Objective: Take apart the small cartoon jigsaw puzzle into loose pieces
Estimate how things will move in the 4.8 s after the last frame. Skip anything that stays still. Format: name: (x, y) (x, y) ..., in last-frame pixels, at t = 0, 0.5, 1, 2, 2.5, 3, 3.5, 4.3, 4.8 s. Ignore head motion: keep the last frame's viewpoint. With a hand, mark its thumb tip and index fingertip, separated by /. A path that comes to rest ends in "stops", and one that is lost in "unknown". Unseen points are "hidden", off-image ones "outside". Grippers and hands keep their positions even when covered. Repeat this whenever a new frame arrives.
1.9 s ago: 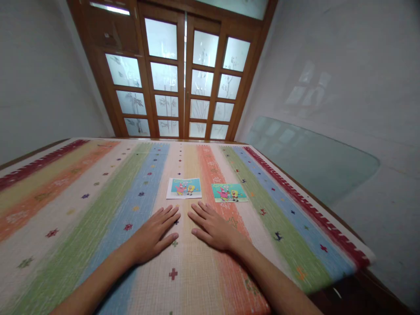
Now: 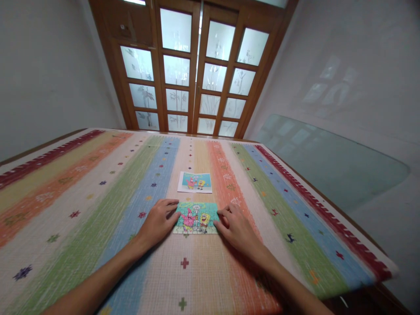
left hand: (179, 212)/(181, 210) (178, 213)/(180, 212) (177, 213)/(177, 211) (178, 209)/(177, 206) (178, 208)/(178, 207) (179, 207)/(177, 206) (177, 208)/(179, 208) (178, 206)/(179, 203) (178, 204)/(181, 203)
right hand: (217, 221)/(218, 219) (216, 221)/(219, 225) (215, 222)/(218, 220) (183, 208)/(179, 205) (181, 209)/(179, 207) (181, 210)/(179, 208) (183, 209)/(178, 208) (183, 209)/(179, 208) (197, 196)/(188, 194)

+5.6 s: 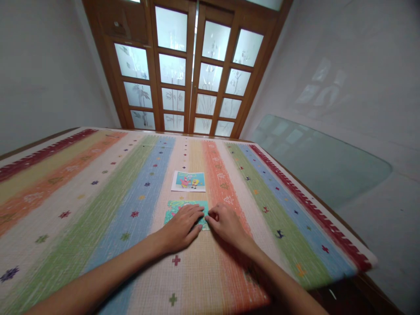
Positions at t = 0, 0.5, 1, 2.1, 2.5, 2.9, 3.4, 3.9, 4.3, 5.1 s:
left hand: (201, 227)/(206, 219) (198, 228)/(207, 221) (198, 228)/(207, 221) (199, 228)/(207, 223) (198, 228)/(206, 223) (198, 228)/(205, 223) (197, 227)/(206, 222) (195, 226)/(195, 219) (196, 224)/(198, 215) (190, 217)/(197, 215)
right hand: (209, 217)/(209, 219) (208, 222)/(207, 230) (206, 213)/(208, 216) (207, 213)/(204, 215) (208, 213)/(205, 216) (206, 213)/(204, 215) (206, 209)/(201, 209) (204, 205)/(201, 206) (198, 211)/(194, 213) (200, 218)/(199, 220)

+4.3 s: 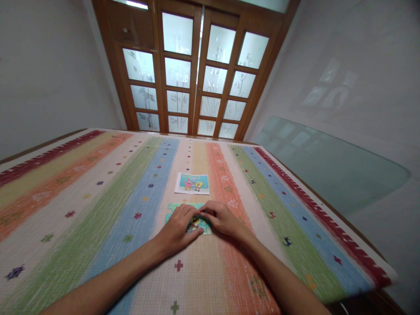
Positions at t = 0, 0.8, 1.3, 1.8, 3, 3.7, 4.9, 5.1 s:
left hand: (200, 228)/(202, 218) (194, 221)/(201, 219) (185, 210)/(190, 203) (192, 226)/(201, 218) (184, 207)/(185, 209) (169, 209)/(168, 211) (172, 210)/(168, 210) (172, 211)/(168, 210)
right hand: (201, 214)/(198, 216) (204, 222)/(203, 223) (207, 218)/(205, 217) (211, 215)/(206, 211) (211, 213)/(213, 215) (210, 216)/(212, 218) (208, 216)/(206, 218) (208, 215)/(207, 216)

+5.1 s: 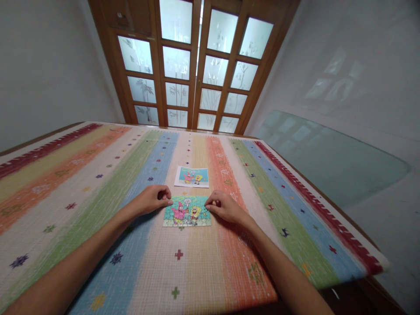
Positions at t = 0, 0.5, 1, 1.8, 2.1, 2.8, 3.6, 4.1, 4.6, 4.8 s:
left hand: (172, 203)/(168, 202) (172, 203)/(168, 201) (173, 202)/(169, 204) (166, 195)/(171, 196) (172, 212)/(174, 197) (177, 223)/(174, 199) (178, 220)/(178, 193) (177, 211)/(179, 197) (175, 201)/(178, 202) (173, 204)/(181, 200)
right hand: (207, 207)/(206, 209) (207, 208)/(207, 208) (208, 207)/(208, 205) (206, 204)/(205, 198) (206, 203)/(207, 199) (206, 201)/(200, 194) (206, 198)/(204, 192) (199, 209)/(196, 195) (197, 212)/(199, 209) (197, 205)/(199, 203)

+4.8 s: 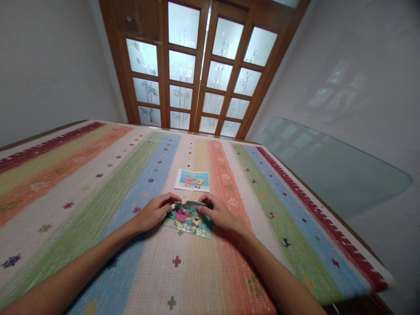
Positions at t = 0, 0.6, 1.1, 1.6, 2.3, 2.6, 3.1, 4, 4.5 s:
left hand: (173, 208)/(181, 204) (182, 210)/(184, 206) (180, 203)/(185, 200) (189, 226)/(195, 200) (181, 209)/(188, 202) (184, 209)/(191, 200) (185, 209)/(190, 207) (184, 207)/(187, 202) (184, 206)/(186, 205)
right hand: (198, 210)/(199, 208) (194, 206)/(193, 201) (194, 202)/(191, 200) (199, 205)/(191, 204) (188, 217)/(186, 205) (190, 210)/(190, 206) (191, 208)/(190, 208) (190, 208)/(189, 210) (190, 210)/(191, 214)

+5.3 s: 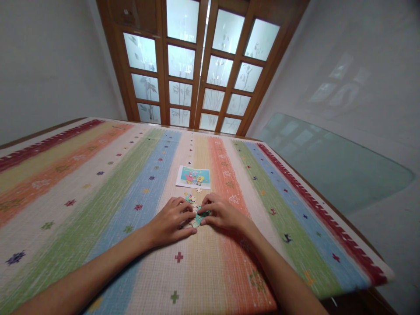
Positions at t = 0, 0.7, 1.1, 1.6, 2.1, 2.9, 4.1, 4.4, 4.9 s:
left hand: (195, 230)/(196, 222) (189, 211)/(194, 211) (192, 218)/(195, 217) (191, 216)/(195, 215) (190, 216)/(196, 216) (186, 209)/(192, 213) (187, 213)/(194, 211) (186, 213)/(193, 210) (187, 210)/(192, 205)
right hand: (199, 222)/(197, 217) (197, 212)/(198, 214) (206, 202)/(201, 204) (196, 217)/(193, 213) (196, 221)/(193, 216) (206, 214)/(201, 208) (203, 205)/(201, 206) (204, 202)/(206, 202) (199, 207)/(194, 200)

